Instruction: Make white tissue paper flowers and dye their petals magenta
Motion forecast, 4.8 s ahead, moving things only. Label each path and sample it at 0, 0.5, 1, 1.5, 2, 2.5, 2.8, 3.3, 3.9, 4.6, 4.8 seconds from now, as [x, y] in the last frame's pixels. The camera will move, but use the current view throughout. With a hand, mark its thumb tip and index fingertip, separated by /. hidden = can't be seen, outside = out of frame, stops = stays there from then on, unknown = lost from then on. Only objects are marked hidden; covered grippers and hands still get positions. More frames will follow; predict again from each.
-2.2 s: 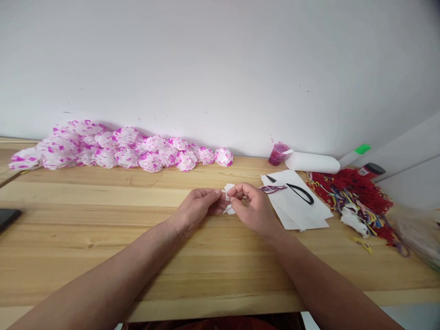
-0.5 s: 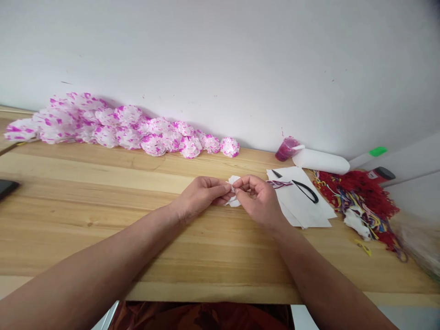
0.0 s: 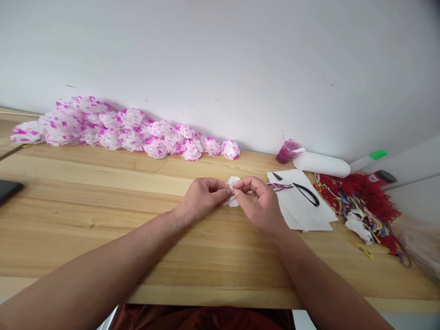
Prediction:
left hand: [234, 190]/[232, 195] [231, 185]/[226, 189] [235, 187]/[228, 188] [232, 187]/[224, 190] [232, 183]/[222, 186] [231, 185]/[222, 187] [230, 181]/[220, 185] [233, 185]/[226, 184] [231, 183]/[222, 187] stops
right hand: [237, 190]/[236, 189] [240, 192]/[241, 195] [238, 187]/[240, 192] [235, 190]/[240, 192] [236, 189]/[239, 194] [237, 187]/[239, 191] [235, 191]/[238, 195] [237, 189]/[239, 193] [239, 187]/[239, 191] [240, 184]/[243, 192] [241, 182]/[242, 189]

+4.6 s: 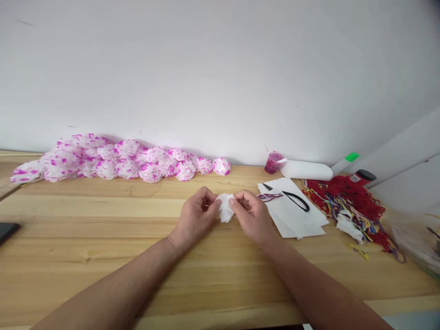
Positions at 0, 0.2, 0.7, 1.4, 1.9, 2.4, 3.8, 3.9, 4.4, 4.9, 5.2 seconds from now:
white tissue paper flower: [225, 207] [225, 204] [230, 198] [225, 208] [231, 199] [230, 205] [229, 204] [229, 204] [221, 197] [227, 227] [231, 221]
left hand: [221, 200]/[216, 205] [220, 199]/[215, 203] [212, 187]/[210, 191] [212, 190]/[214, 191] [212, 190]/[209, 191] [213, 195]/[214, 191] [218, 207]/[226, 202] [217, 207]/[227, 203] [221, 203]/[219, 206] [231, 228]/[231, 223] [233, 229]/[228, 225]
right hand: [230, 199]/[234, 207] [230, 197]/[233, 203] [238, 192]/[239, 194] [239, 205]/[235, 204] [241, 195]/[240, 193] [238, 199]/[236, 197] [237, 198]/[236, 195] [236, 199]/[234, 196] [239, 192]/[239, 189] [212, 238]/[213, 210] [213, 236]/[218, 207]

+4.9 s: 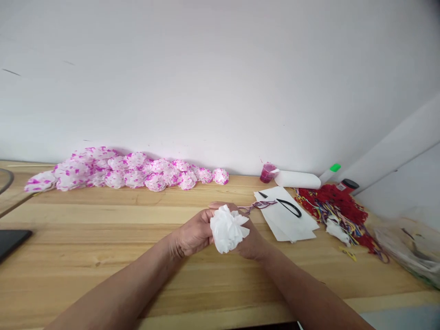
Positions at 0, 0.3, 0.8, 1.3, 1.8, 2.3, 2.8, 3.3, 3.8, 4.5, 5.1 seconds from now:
white tissue paper flower: [228, 229] [231, 224] [233, 218] [229, 213] [234, 214] [242, 201] [238, 203] [232, 198] [229, 198] [229, 197] [226, 194]
rolled paper dye applicator: [274, 171] [274, 171] [274, 171] [274, 171] [274, 171] [274, 171] [274, 171] [274, 171] [276, 172] [273, 166] [275, 158]
left hand: [231, 229]/[231, 226] [233, 231]/[229, 229] [233, 223]/[227, 226] [229, 226]/[219, 227] [233, 228]/[221, 229] [240, 215]/[241, 214] [243, 210]/[240, 209] [233, 205]/[230, 208] [232, 204]/[228, 208] [231, 204]/[228, 205] [228, 201]/[225, 202]
right hand: [215, 239]/[215, 214] [216, 237]/[220, 212] [236, 213]/[240, 198] [212, 241]/[210, 220] [219, 218]/[223, 210] [237, 218]/[257, 180] [221, 223]/[223, 210] [236, 207]/[243, 188] [279, 172]/[280, 171] [276, 166]/[273, 167] [276, 158]/[274, 159]

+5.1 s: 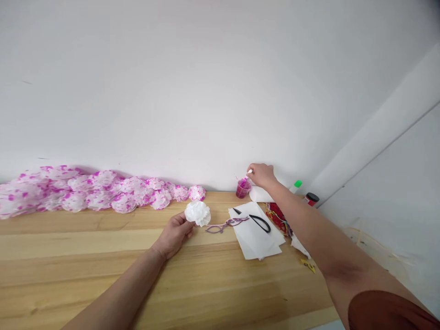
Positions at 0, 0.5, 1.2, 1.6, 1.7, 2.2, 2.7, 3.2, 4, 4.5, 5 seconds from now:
white tissue paper flower: [198, 214] [195, 213] [196, 212] [196, 214] [196, 214] [196, 215] [195, 215] [194, 214] [192, 212] stops
rolled paper dye applicator: [247, 175] [249, 176] [221, 200] [210, 210] [209, 212] [212, 215] [218, 211] [213, 221] stops
left hand: [198, 221]/[196, 222] [196, 222]/[194, 221] [195, 219]/[194, 221] [196, 219]/[194, 221] [196, 219]/[195, 221] [197, 221]/[196, 219] [198, 220]/[198, 215] [197, 221]/[195, 218] [195, 222]/[190, 221] stops
right hand: [248, 175]/[247, 176] [248, 175]/[249, 176] [234, 199]/[234, 199] [221, 212]/[222, 213] [219, 217]/[220, 216] [223, 218]/[222, 218] [229, 219]/[229, 219] [226, 226]/[226, 225] [222, 228]/[223, 228] stops

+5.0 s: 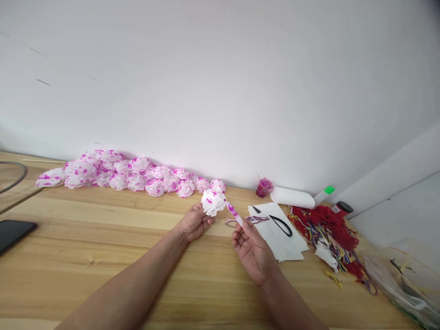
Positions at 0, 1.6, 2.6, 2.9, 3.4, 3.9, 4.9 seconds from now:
white tissue paper flower: [213, 202] [216, 199] [218, 201] [219, 202] [217, 203] [217, 204] [221, 211]
rolled paper dye applicator: [234, 214] [219, 219] [227, 212] [230, 214] [232, 216] [231, 220] [238, 212]
right hand: [243, 223]/[243, 222] [233, 224]/[230, 228] [240, 214]/[239, 219] [240, 214]/[239, 220] [240, 217]/[240, 221] [240, 219]/[240, 223] [243, 216]/[245, 212]

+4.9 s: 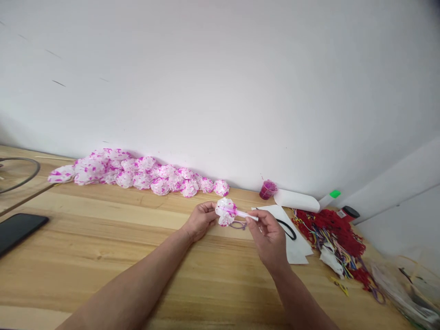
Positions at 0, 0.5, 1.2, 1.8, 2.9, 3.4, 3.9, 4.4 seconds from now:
rolled paper dye applicator: [243, 214] [245, 215] [239, 217] [247, 214] [244, 220] [262, 208] [285, 192] [277, 189]
right hand: [248, 217]/[249, 214] [250, 219]/[251, 215] [243, 221]/[243, 216] [252, 220]/[253, 215] [252, 226]/[252, 220] [273, 213]/[274, 208] [296, 197]/[296, 196] [281, 190]/[279, 186]

